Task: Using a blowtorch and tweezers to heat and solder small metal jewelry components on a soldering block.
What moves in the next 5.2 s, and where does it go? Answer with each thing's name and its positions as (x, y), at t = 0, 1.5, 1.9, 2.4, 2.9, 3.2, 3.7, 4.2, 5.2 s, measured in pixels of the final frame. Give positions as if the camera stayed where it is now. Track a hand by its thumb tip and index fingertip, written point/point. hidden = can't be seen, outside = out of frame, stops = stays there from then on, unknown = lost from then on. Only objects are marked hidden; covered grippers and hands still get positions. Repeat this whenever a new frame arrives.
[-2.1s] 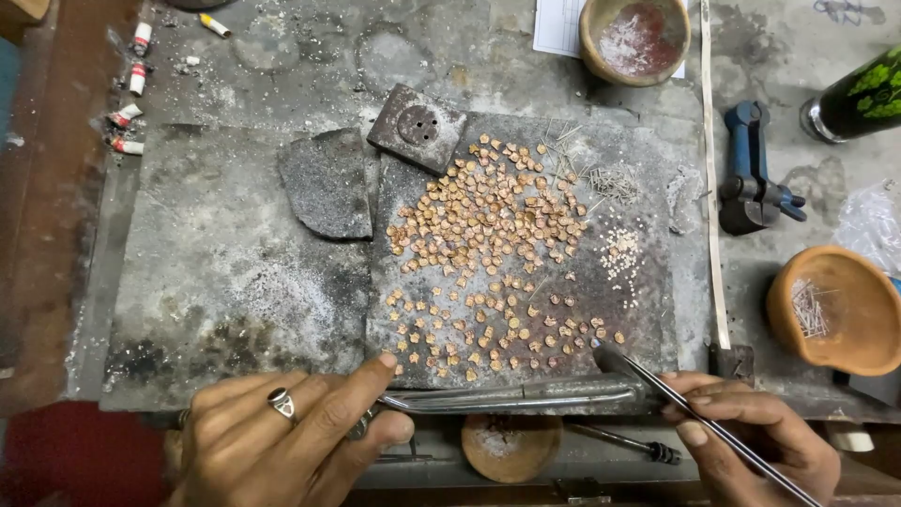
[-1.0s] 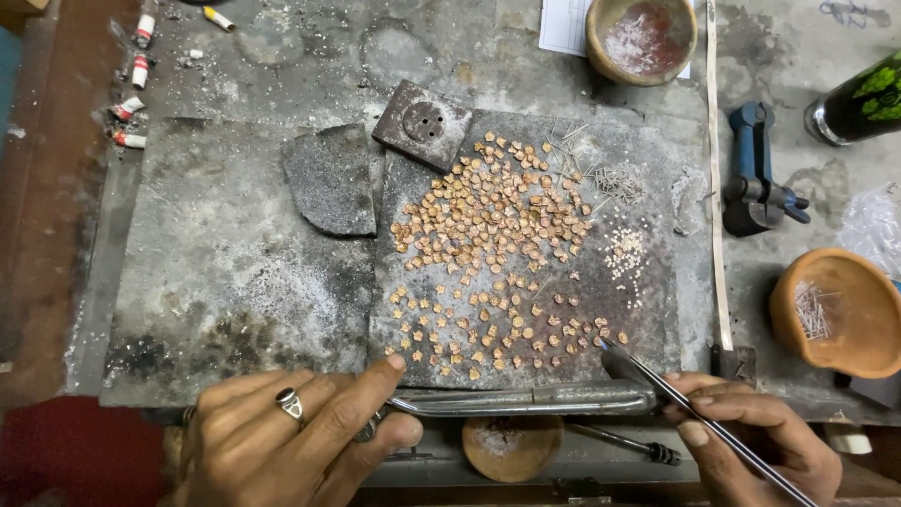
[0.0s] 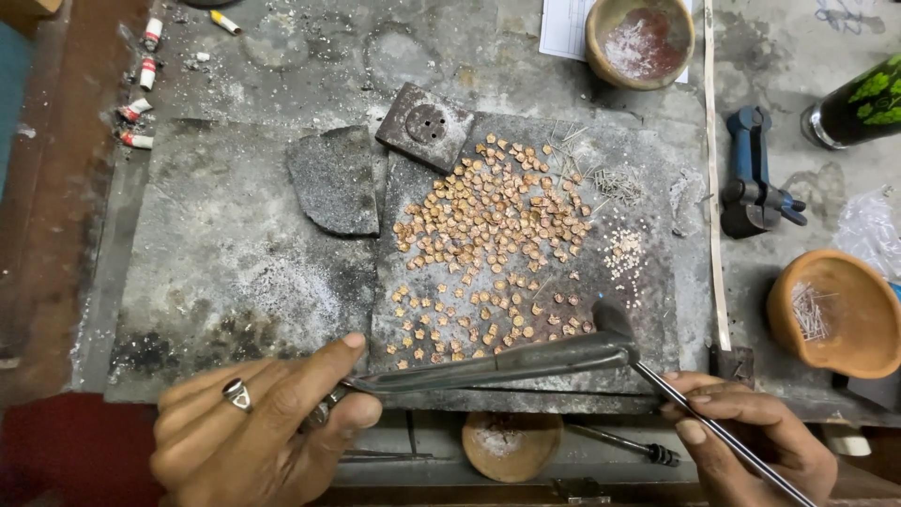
metal blowtorch with bent nozzle: (479, 370) (453, 345) (454, 335) (457, 336) (460, 333) (461, 332) (465, 336) (466, 339) (491, 351)
long steel tweezers: (721, 431) (788, 267) (800, 283) (789, 391) (767, 402) (773, 387) (759, 395) (762, 393) (744, 403)
left hand: (368, 405)/(349, 339) (325, 386)/(308, 332) (348, 378)/(330, 324) (353, 379)/(330, 326) (355, 371)/(335, 322) (356, 372)/(336, 323) (362, 372)/(343, 323) (362, 375)/(345, 327) (400, 381)/(381, 336)
right hand: (684, 425)/(696, 407) (738, 254)/(759, 241) (728, 255)/(748, 247) (746, 364)/(756, 362) (703, 369)/(719, 359) (710, 349)/(726, 344) (681, 356)/(696, 349) (682, 357)/(693, 347) (697, 379)/(713, 377)

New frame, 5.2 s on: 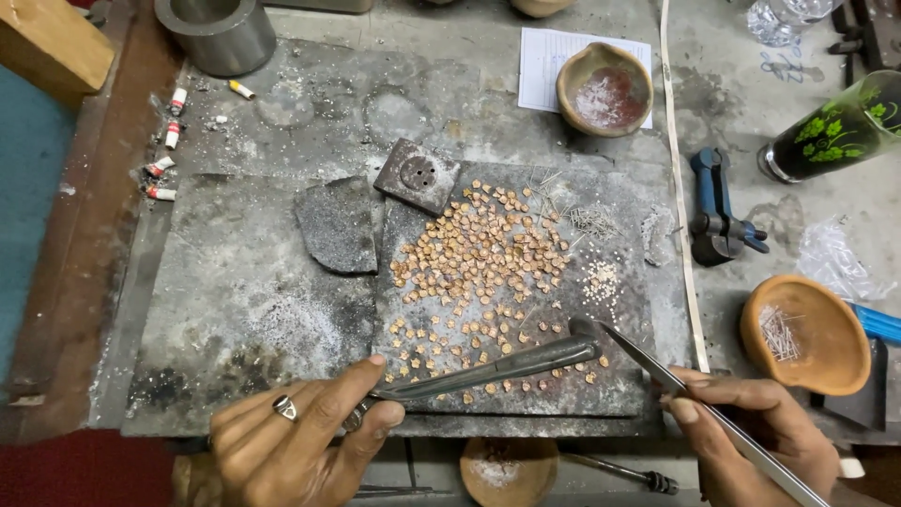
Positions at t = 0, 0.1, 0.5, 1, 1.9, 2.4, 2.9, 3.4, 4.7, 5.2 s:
metal blowtorch with bent nozzle: (479, 375) (480, 378) (479, 375) (479, 371) (487, 376) (490, 375) (477, 370) (491, 424) (504, 430) (504, 429)
long steel tweezers: (721, 421) (713, 419) (705, 416) (703, 416) (700, 418) (701, 418) (705, 419) (696, 468) stops
left hand: (397, 404)/(380, 364) (403, 404)/(382, 365) (405, 400)/(384, 363) (405, 401)/(384, 359) (417, 404)/(396, 362) (415, 402)/(397, 361) (395, 401)/(375, 359) (395, 441)/(379, 387) (420, 453)/(399, 395) (420, 451)/(398, 396)
right hand: (677, 399)/(692, 397) (667, 397)/(681, 399) (663, 392)/(674, 397) (659, 392)/(672, 398) (654, 396)/(666, 394) (655, 393)/(666, 393) (671, 405)/(686, 400) (678, 482)/(687, 463) stops

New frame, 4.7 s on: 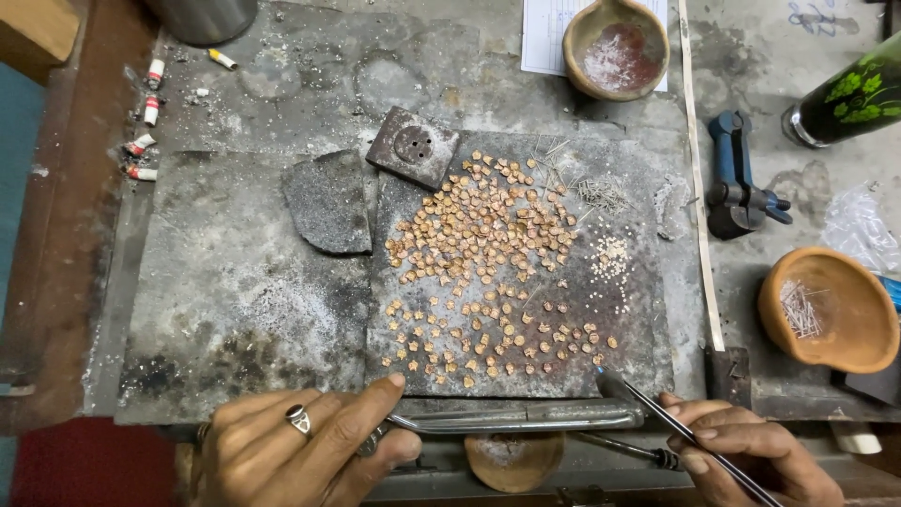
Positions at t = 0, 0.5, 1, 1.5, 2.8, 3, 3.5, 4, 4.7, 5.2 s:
metal blowtorch with bent nozzle: (507, 418) (506, 417) (507, 419) (474, 401) (430, 374) (427, 372) (426, 371) (444, 362) (505, 375) (499, 370)
long steel tweezers: (707, 446) (707, 446) (705, 448) (705, 450) (779, 363) (777, 330) (791, 317) (808, 318) (752, 413) (745, 407)
left hand: (418, 443)/(395, 383) (418, 441)/(395, 384) (418, 440)/(395, 383) (363, 433)/(350, 369) (303, 419)/(288, 359) (303, 404)/(293, 357) (320, 411)/(302, 353) (342, 406)/(326, 357) (420, 405)/(400, 361) (414, 400)/(395, 354)
right hand: (688, 460)/(702, 446) (688, 459)/(701, 445) (687, 461)/(703, 448) (687, 461)/(702, 448) (709, 319)/(732, 314) (698, 284)/(718, 270) (705, 275)/(722, 258) (742, 305)/(755, 285) (689, 382)/(702, 371) (682, 378)/(696, 369)

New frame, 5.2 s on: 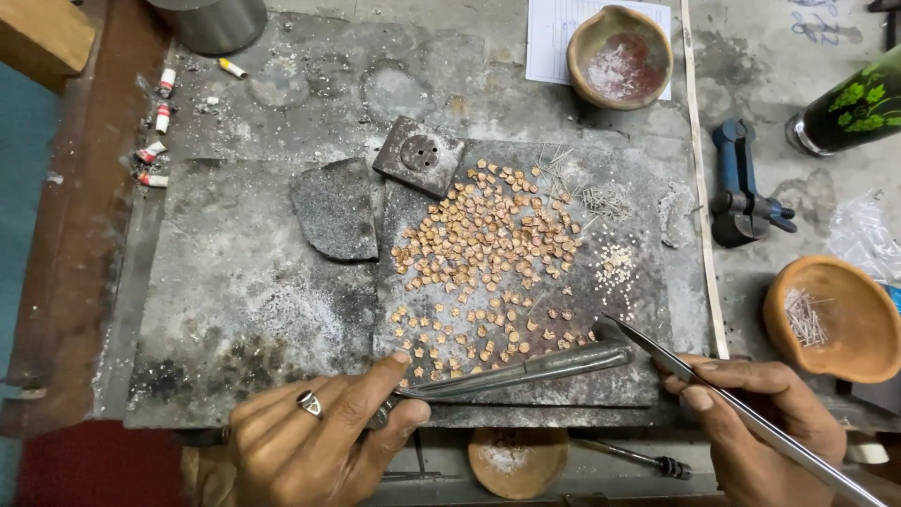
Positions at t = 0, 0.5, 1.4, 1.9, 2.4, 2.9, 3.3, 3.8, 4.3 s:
metal blowtorch with bent nozzle: (504, 376) (507, 376) (507, 377) (501, 378) (535, 419) (530, 416) (534, 417) stops
long steel tweezers: (749, 414) (750, 415) (748, 413) (748, 414) (744, 448) (732, 446) (735, 446) (727, 438) (731, 440)
left hand: (421, 406)/(402, 360) (426, 406)/(404, 364) (426, 407)/(407, 365) (416, 410)/(401, 361) (446, 442)/(428, 384) (448, 438)/(426, 382) (445, 443)/(426, 388) (454, 437)/(431, 384) (454, 437)/(435, 384)
right hand: (686, 385)/(700, 375) (690, 387)/(704, 381) (690, 386)/(704, 379) (693, 387)/(706, 378) (716, 447)/(728, 438) (714, 446)/(721, 437) (715, 442)/(725, 432) (707, 437)/(721, 425) (710, 431)/(722, 424)

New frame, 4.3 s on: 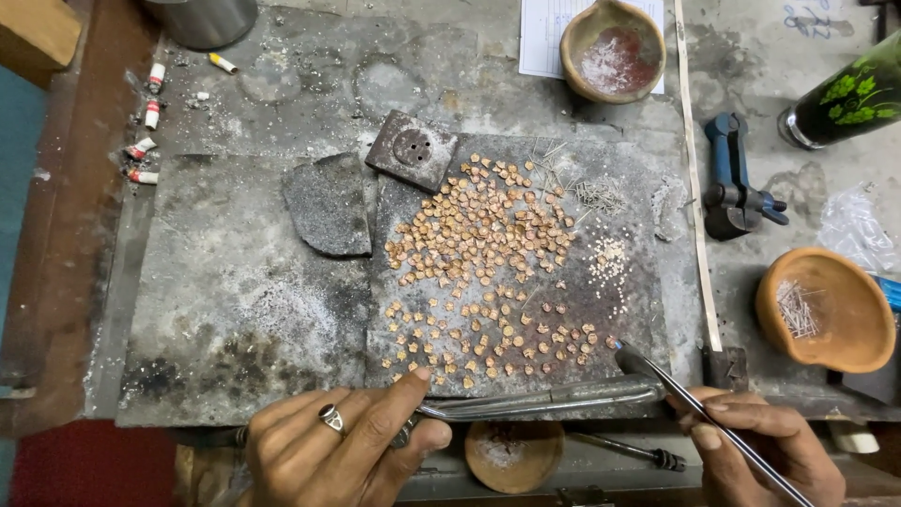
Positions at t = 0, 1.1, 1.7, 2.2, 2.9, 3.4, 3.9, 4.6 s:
metal blowtorch with bent nozzle: (529, 404) (493, 385) (412, 336) (417, 332) (408, 334) (411, 333) (415, 336) (424, 339)
long steel tweezers: (724, 431) (724, 435) (728, 422) (765, 284) (773, 298) (776, 317) (747, 386) (746, 385)
left hand: (446, 430)/(428, 377) (389, 423)/(376, 364) (292, 394)/(273, 347) (298, 388)/(282, 345) (300, 390)/(278, 346) (301, 390)/(283, 345) (304, 389)/(289, 346) (319, 388)/(299, 342)
right hand: (703, 423)/(715, 415) (702, 429)/(711, 419) (707, 425)/(733, 401) (710, 253)/(725, 245) (701, 266)/(716, 258) (719, 295)/(726, 284) (682, 353)/(694, 340) (677, 352)/(692, 346)

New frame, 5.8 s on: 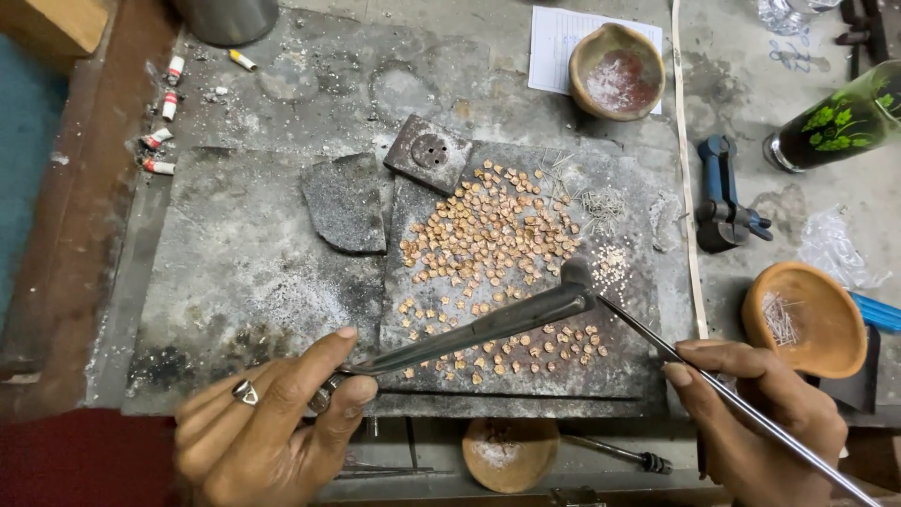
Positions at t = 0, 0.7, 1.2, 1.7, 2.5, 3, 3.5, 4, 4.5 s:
metal blowtorch with bent nozzle: (460, 337) (518, 356) (481, 340) (502, 358) (482, 352) (509, 354) (520, 357) stops
long steel tweezers: (739, 403) (759, 414) (754, 382) (734, 412) (744, 416) (747, 407) (733, 405) stops
left hand: (364, 379)/(341, 333) (445, 383)/(424, 344) (387, 373)/(371, 334) (419, 388)/(400, 344) (396, 389)/(374, 340) (428, 386)/(408, 343) (447, 385)/(424, 350) stops
right hand: (674, 367)/(689, 355) (691, 375)/(708, 368) (702, 357)/(711, 353) (676, 388)/(695, 380) (667, 387)/(671, 368) (706, 388)/(718, 375) (683, 377)/(699, 373) (675, 375)/(691, 365) (678, 376)/(692, 367)

